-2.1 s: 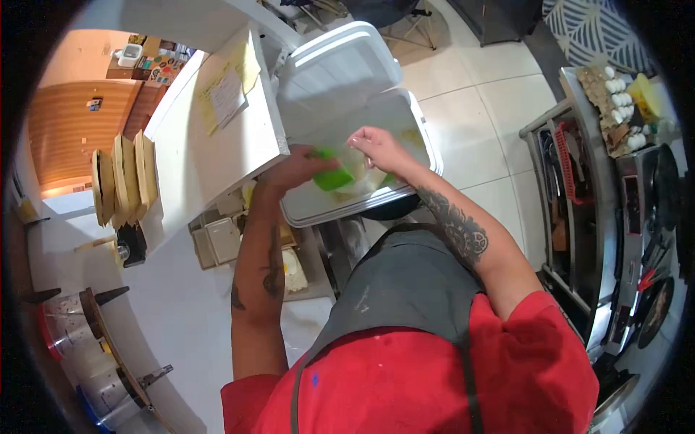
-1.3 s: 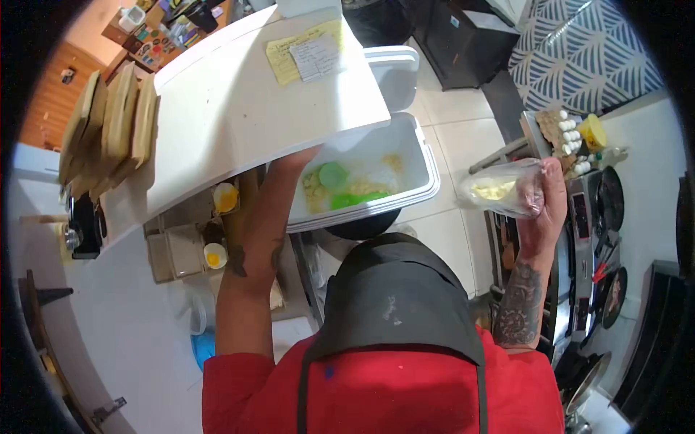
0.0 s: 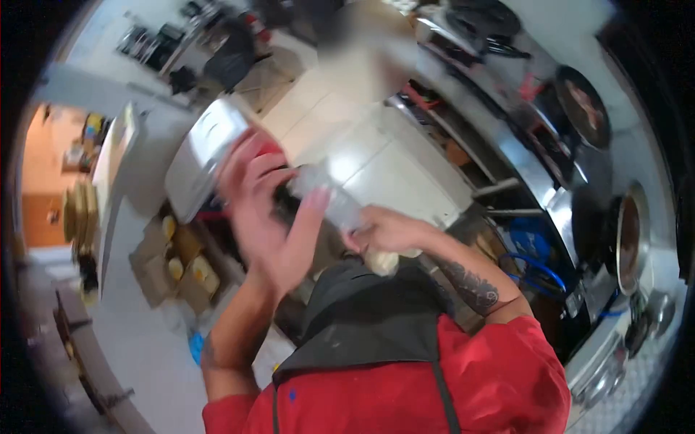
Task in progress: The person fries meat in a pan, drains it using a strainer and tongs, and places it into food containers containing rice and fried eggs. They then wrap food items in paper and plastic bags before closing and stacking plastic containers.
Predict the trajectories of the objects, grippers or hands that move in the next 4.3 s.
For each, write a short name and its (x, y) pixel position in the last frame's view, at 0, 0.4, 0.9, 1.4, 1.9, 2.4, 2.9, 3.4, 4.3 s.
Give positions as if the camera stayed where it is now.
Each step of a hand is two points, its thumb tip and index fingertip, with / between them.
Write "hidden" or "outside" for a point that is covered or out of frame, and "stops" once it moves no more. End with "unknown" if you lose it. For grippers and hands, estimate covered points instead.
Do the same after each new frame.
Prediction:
small clear bag of pale yellow food: (353, 222) (399, 308) (339, 214) (304, 226) (220, 299) (228, 318) (226, 319) (125, 283) hidden
left hand: (333, 200)/(300, 144) (356, 283)/(384, 261) (309, 229)/(310, 237) (290, 234)/(292, 242) (224, 301)/(224, 301) (225, 318)/(229, 318) (209, 321)/(213, 320) (113, 293)/(105, 286) (273, 99)/(274, 90)
right hand: (353, 245)/(351, 247) (367, 305)/(366, 294) (333, 202)/(335, 204) (311, 212)/(300, 204) (221, 292)/(217, 293) (225, 314)/(227, 314) (222, 312)/(227, 309) (120, 271)/(124, 268) (586, 186)/(561, 169)

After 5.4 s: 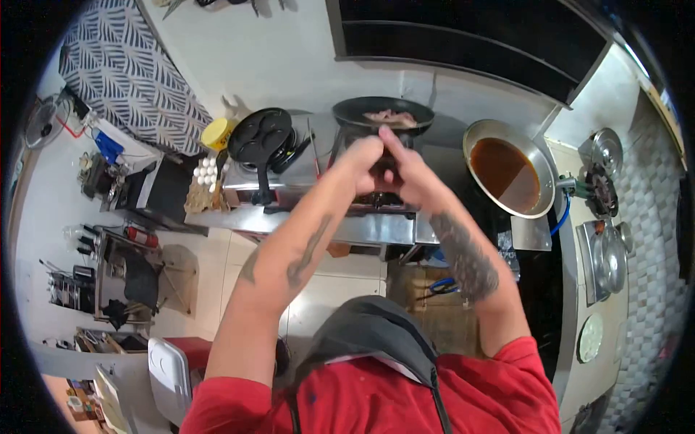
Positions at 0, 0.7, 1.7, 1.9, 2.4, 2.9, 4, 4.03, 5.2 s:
black frying pan: (383, 115) (373, 131) (416, 110) (481, 130) (561, 232) (575, 262) (646, 269) (648, 270) (607, 183)
fried bacon pieces: (390, 117) (369, 108) (413, 100) (485, 110) (565, 219) (576, 253) (600, 270) stops
metal tongs with red handle: (317, 152) (317, 152) (317, 152) (317, 152) (317, 152) (323, 146) (458, 104) (461, 103) (480, 212)
black stove knob: (374, 199) (374, 199) (374, 199) (374, 199) (372, 196) (389, 199) stops
left hand: (390, 151)/(398, 158) (369, 214)/(379, 208) (333, 164)/(311, 153) (341, 170)/(323, 166) (382, 201)/(377, 208) (334, 158)/(318, 152) (496, 159)/(471, 138) (501, 160)/(475, 139) (501, 260)/(492, 242)
right hand: (381, 145)/(373, 164) (353, 225)/(360, 209) (431, 191)/(425, 194) (477, 238)/(472, 233) (522, 329)/(517, 321) (531, 335)/(526, 329) (629, 324)/(632, 324) (630, 325)/(633, 325) (598, 187)/(589, 187)

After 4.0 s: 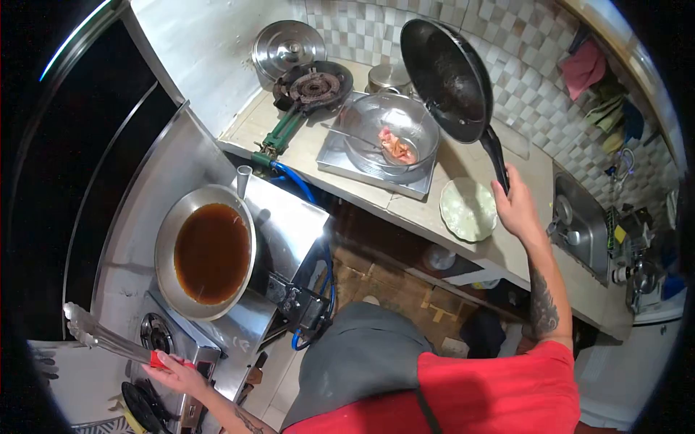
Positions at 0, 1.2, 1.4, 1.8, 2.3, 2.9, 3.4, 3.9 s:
black frying pan: (446, 80) (303, 77) stops
fried bacon pieces: (396, 146) (396, 146) (396, 146) (396, 146) (392, 139) (386, 130) (395, 130) (423, 121)
metal tongs with red handle: (115, 341) (217, 354) (213, 320) (246, 222) (250, 269) (258, 241) (370, 144) (371, 116)
small mesh strainer: (395, 150) (395, 150) (395, 150) (395, 150) (381, 148) (383, 126) (393, 123) (395, 124)
left hand: (158, 350)/(142, 354) (257, 386)/(240, 379) (257, 359)/(232, 346) (289, 286)/(257, 256) (291, 323)/(259, 301) (262, 302)/(244, 273) (349, 176)/(341, 151) (353, 136)/(355, 123)
right hand: (497, 182)/(502, 170) (283, 113)/(277, 125) (318, 123)/(294, 139) (320, 150)/(318, 146) (355, 127)/(354, 126) (434, 92)/(433, 92) (459, 110)/(457, 109) (455, 114)/(453, 112)

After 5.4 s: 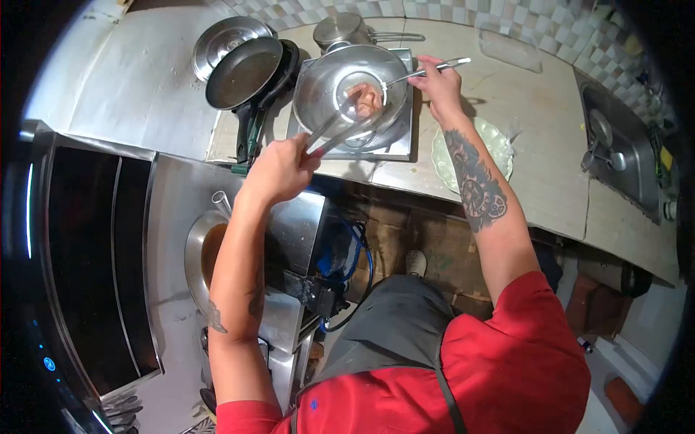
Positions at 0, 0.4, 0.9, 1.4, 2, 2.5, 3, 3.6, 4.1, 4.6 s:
fried bacon pieces: (365, 99) (333, 131) (255, 383) outside outside outside outside stops
metal tongs with red handle: (337, 126) (296, 178) (262, 415) outside outside outside outside outside stops
small mesh strainer: (361, 94) (340, 112) (249, 328) outside outside outside outside outside outside outside
left hand: (312, 160)/(304, 152) (275, 228)/(265, 218) outside/(271, 422) outside outside outside outside outside stops
right hand: (425, 61)/(419, 58) (418, 72)/(410, 66) (268, 299)/(259, 286) outside outside outside outside outside outside outside

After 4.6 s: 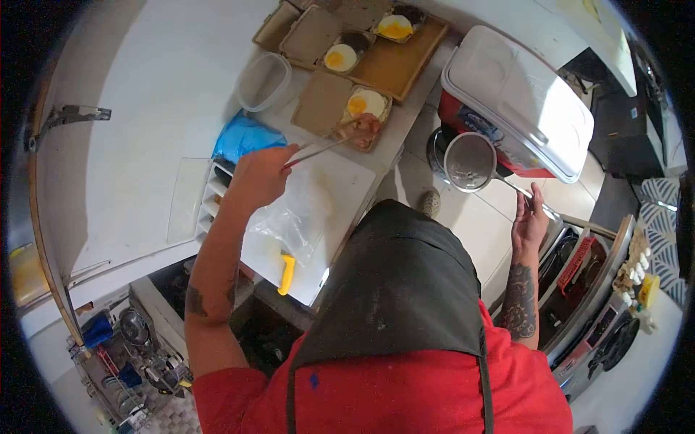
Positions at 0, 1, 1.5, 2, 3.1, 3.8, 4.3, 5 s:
metal tongs with red handle: (324, 144) (300, 145) (311, 138) (313, 158) (321, 148) (313, 137) (316, 135) (262, 162)
small mesh strainer: (470, 162) (462, 155) (458, 154) (454, 149) (444, 144) (442, 146) (435, 140) (443, 163)
left hand: (287, 167)/(294, 148) (277, 169)/(281, 153) (283, 165)/(287, 156) (286, 182)/(285, 178) (288, 172)/(293, 162) (270, 166)/(286, 145) (283, 164)/(295, 145) (270, 173)/(271, 155)
right hand: (538, 194)/(533, 184) (534, 187)/(529, 177) (532, 186)/(525, 175) (529, 179)/(522, 168) (523, 170)/(516, 160) (520, 170)/(514, 160) (518, 165)/(513, 156) (514, 226)/(511, 211)

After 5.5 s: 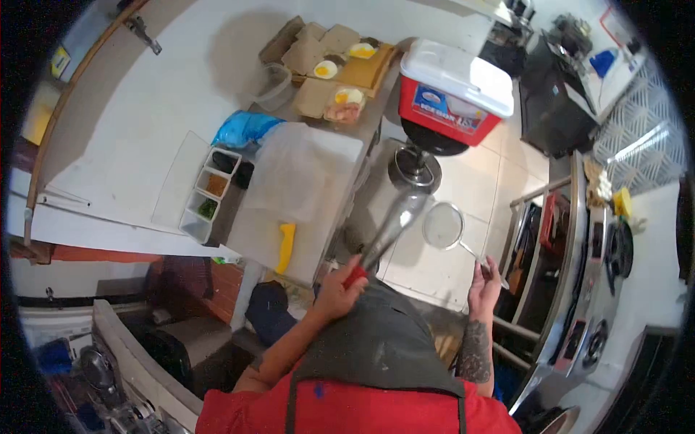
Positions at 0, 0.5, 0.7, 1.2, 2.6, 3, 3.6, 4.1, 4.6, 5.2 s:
metal tongs with red handle: (383, 239) (449, 389) (440, 422) outside outside hidden hidden hidden hidden hidden
small mesh strainer: (443, 226) outside outside outside hidden hidden hidden hidden hidden hidden
left hand: (361, 280)/(356, 255) (398, 371)/(418, 355) (400, 398)/(421, 391) outside (333, 325)/(323, 324) (353, 303)/(348, 305) (383, 246)/(384, 255) (210, 178)/(210, 178) (206, 209)/(206, 211) (201, 203)/(199, 208)
right hand: (493, 264)/(488, 257) outside outside outside (477, 423)/(472, 424) (453, 331)/(447, 327) (483, 228)/(491, 233) (470, 173)/(468, 170) (465, 164)/(464, 165) (467, 149)/(464, 152)

